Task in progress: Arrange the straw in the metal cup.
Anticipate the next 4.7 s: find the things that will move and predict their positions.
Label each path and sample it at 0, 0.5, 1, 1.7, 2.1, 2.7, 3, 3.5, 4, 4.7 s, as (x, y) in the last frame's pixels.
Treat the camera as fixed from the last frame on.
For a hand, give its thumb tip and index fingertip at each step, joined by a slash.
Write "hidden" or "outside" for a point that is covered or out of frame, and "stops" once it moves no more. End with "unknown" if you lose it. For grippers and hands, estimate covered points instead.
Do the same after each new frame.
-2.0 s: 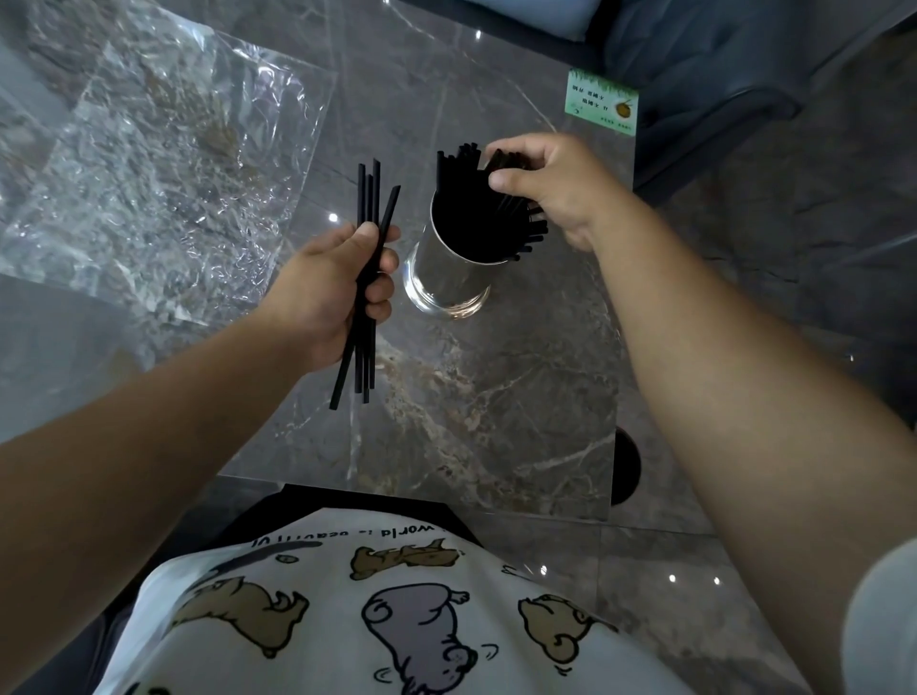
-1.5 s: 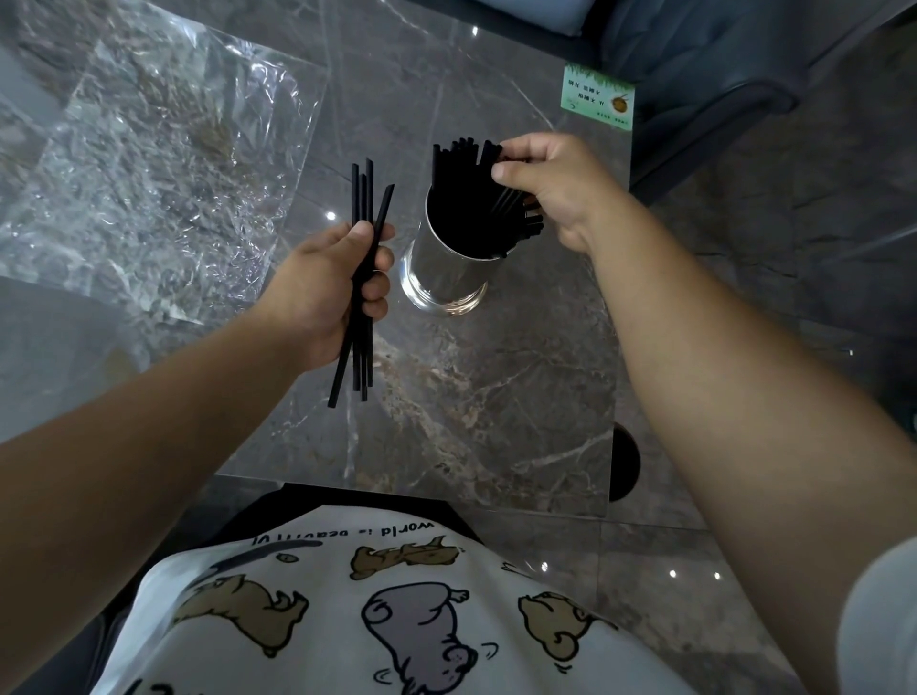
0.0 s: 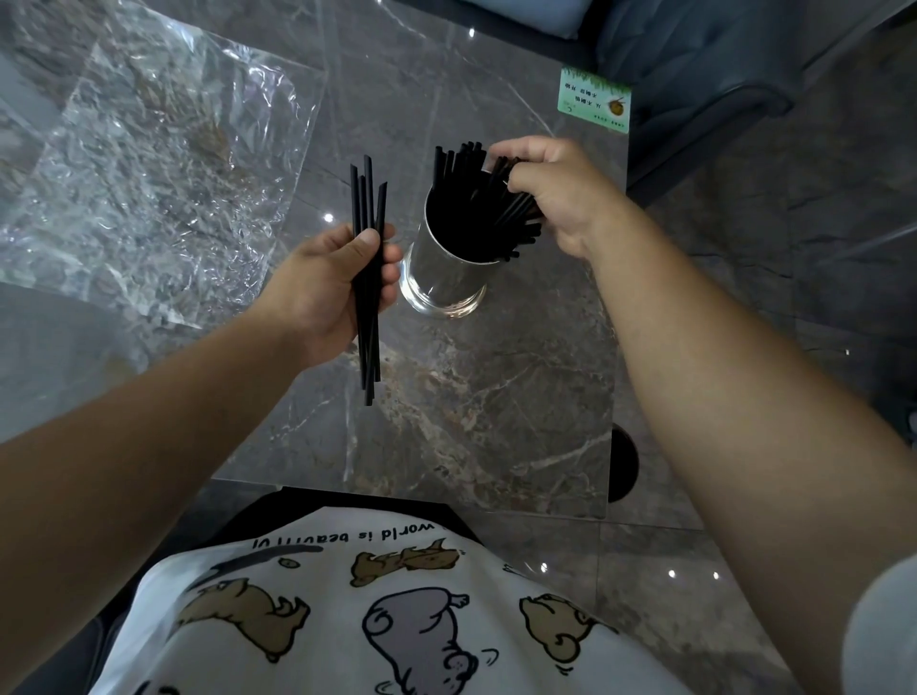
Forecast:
small bundle of black straws: (368, 281) (360, 280) (362, 281) (356, 286) (358, 286) (359, 286) (358, 287) (356, 284) (344, 265) (248, 285)
single black straw: hidden hidden hidden hidden hidden hidden hidden (466, 162) (520, 75) (260, 291)
left hand: (378, 234)/(396, 233) (370, 232)/(388, 230) (373, 236)/(391, 232) (366, 239)/(385, 238) (367, 239)/(386, 239) (367, 240)/(386, 239) (367, 241)/(386, 239) (363, 239)/(382, 237) (354, 218)/(375, 216) (270, 224)/(295, 234)
right hand: (508, 189)/(483, 158) (474, 181)/(475, 168) (494, 182)/(476, 160) (478, 180)/(469, 164) (463, 184)/(459, 155) (481, 185)/(466, 157) (459, 184)/(455, 165) (454, 184)/(464, 172) outside (276, 177)/(291, 188)

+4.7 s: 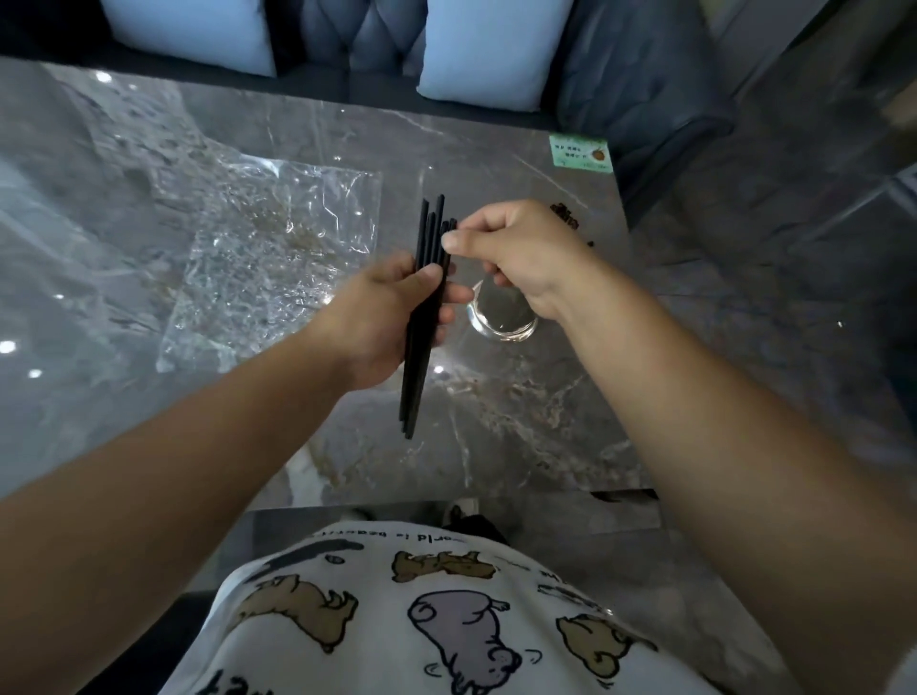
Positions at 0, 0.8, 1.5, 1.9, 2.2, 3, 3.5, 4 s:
small bundle of black straws: (424, 315) (396, 271) (442, 251) (508, 276) (507, 285) (608, 163) hidden hidden
large bunch of black straws: (565, 218) (565, 218) (565, 218) (565, 218) (565, 218) (565, 218) (565, 218) (546, 240)
left hand: (436, 271)/(454, 274) (393, 243)/(405, 230) (408, 230)/(422, 231) (510, 302)/(507, 301) (515, 301)/(524, 308) (484, 235)/(483, 230) (489, 250)/(484, 243) (500, 249)/(506, 243)
right hand: (440, 239)/(451, 243) (477, 329)/(426, 329) (531, 280)/(532, 269) (572, 231)/(558, 216) (554, 257)/(544, 236) (618, 125)/(617, 127) (601, 184)/(597, 182) (581, 202)/(574, 204)

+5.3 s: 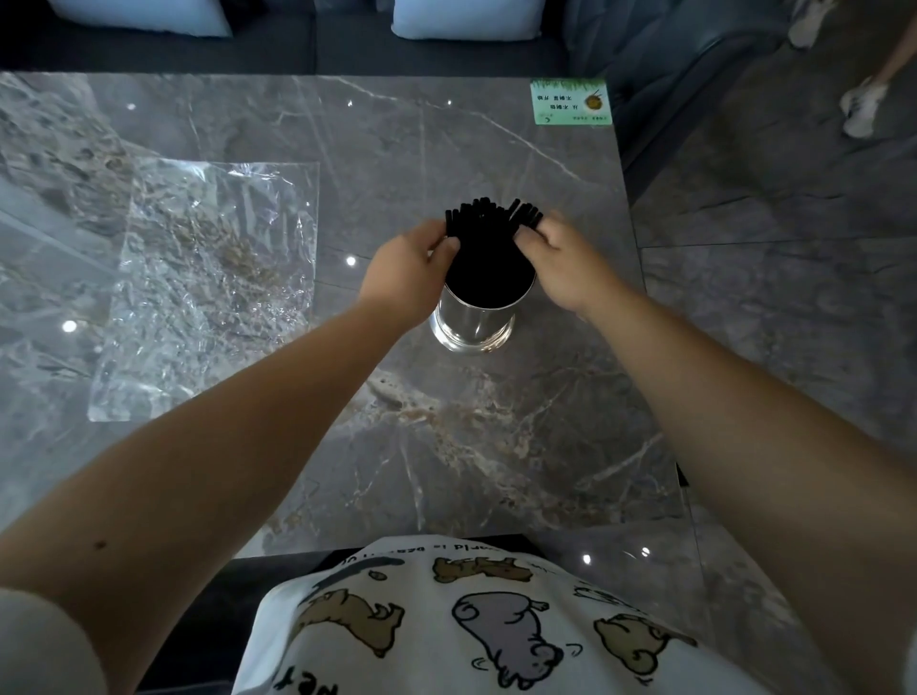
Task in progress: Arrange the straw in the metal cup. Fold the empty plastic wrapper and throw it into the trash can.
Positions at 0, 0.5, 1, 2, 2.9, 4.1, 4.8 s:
large bunch of black straws: (489, 251) (513, 239) (536, 220) stops
shiny metal cup: (480, 302) (500, 290) (520, 263) stops
clear plastic wrapper: (212, 278) (212, 278) (212, 278) (245, 298) (260, 413) (277, 351) (246, 336)
left hand: (448, 238)/(455, 236) (473, 228)/(481, 237) (443, 241)/(433, 235) (117, 476)/(132, 436) (105, 575)/(125, 551) (127, 356)/(130, 366) (208, 415)/(202, 364)
right hand: (513, 227)/(506, 234) (549, 239)/(532, 245) (610, 229)/(599, 261) (263, 453)/(277, 425) (326, 549)/(305, 529) (320, 320)/(330, 304) (303, 303)/(316, 295)

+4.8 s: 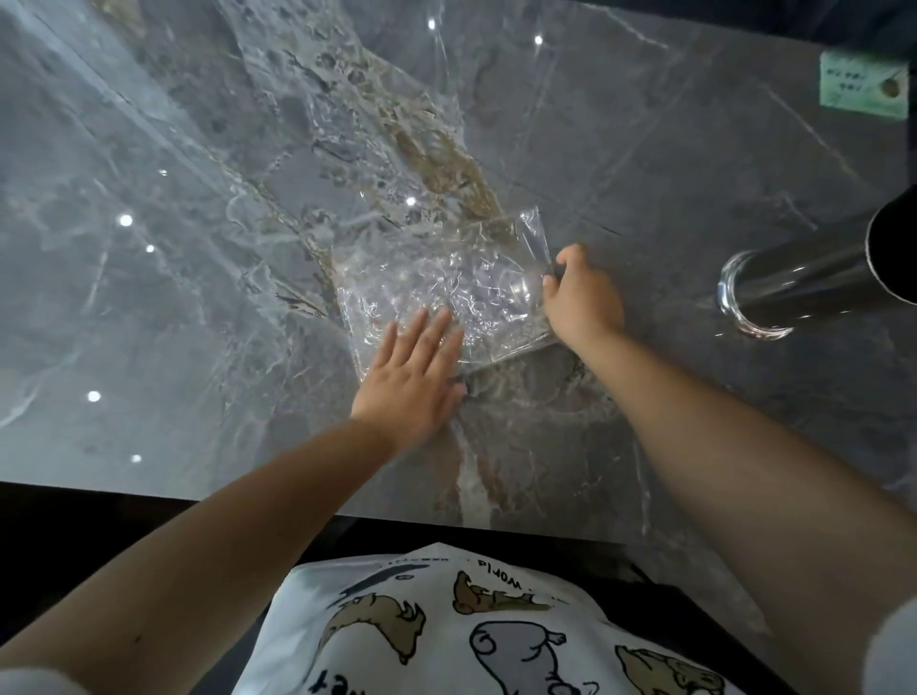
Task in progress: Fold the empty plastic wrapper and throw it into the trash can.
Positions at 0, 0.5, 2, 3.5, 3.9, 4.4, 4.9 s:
clear plastic wrapper: (447, 291) (453, 285) (500, 337) (528, 374) (548, 378) (539, 392) (542, 375)
left hand: (462, 381)/(453, 325) (440, 357)/(443, 305) (463, 438)/(455, 388) (448, 468)/(453, 390) (448, 393)/(458, 379) (449, 398)/(447, 387) (465, 405)/(462, 381)
right hand: (551, 274)/(562, 266) (523, 327)/(527, 302) (597, 474)/(580, 421) (579, 453)/(572, 448) (599, 461)/(597, 446) (574, 520)/(623, 397) (590, 418)/(582, 417)

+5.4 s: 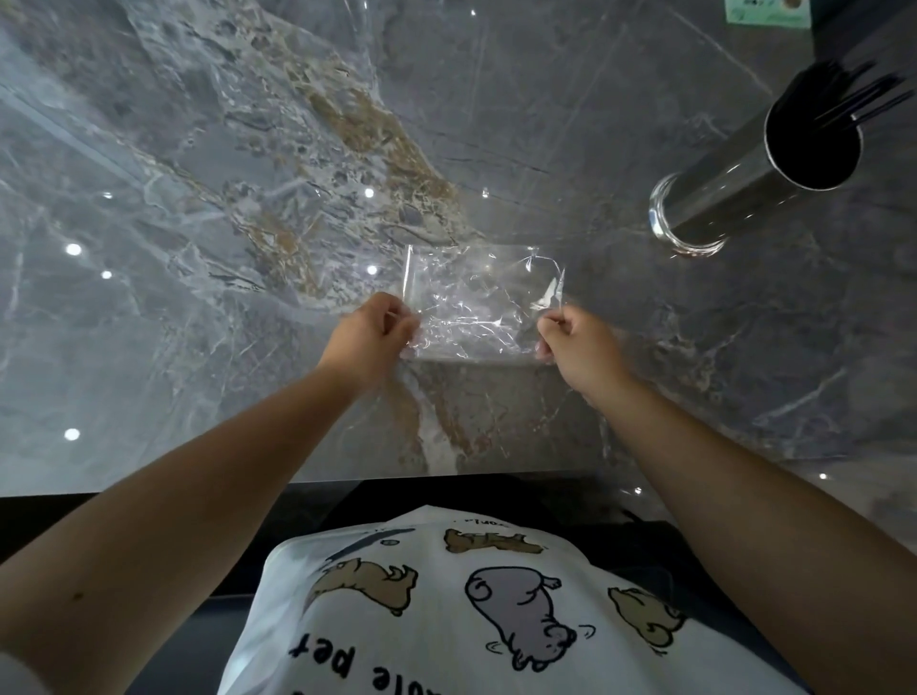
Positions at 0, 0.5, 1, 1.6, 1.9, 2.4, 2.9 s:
clear plastic wrapper: (480, 302) (483, 316) (472, 313) (554, 343) (673, 376) outside (865, 408)
left hand: (415, 317)/(408, 320) (421, 316)/(394, 306) (411, 300)/(407, 314) (555, 262)/(558, 255) (691, 302)/(695, 301) (883, 316)/(871, 321) (881, 371)/(845, 367)
right hand: (542, 319)/(535, 323) (538, 345)/(553, 359) (537, 329)/(557, 339) (625, 284)/(632, 275) (735, 318)/(726, 313) outside (904, 430)/(888, 432)

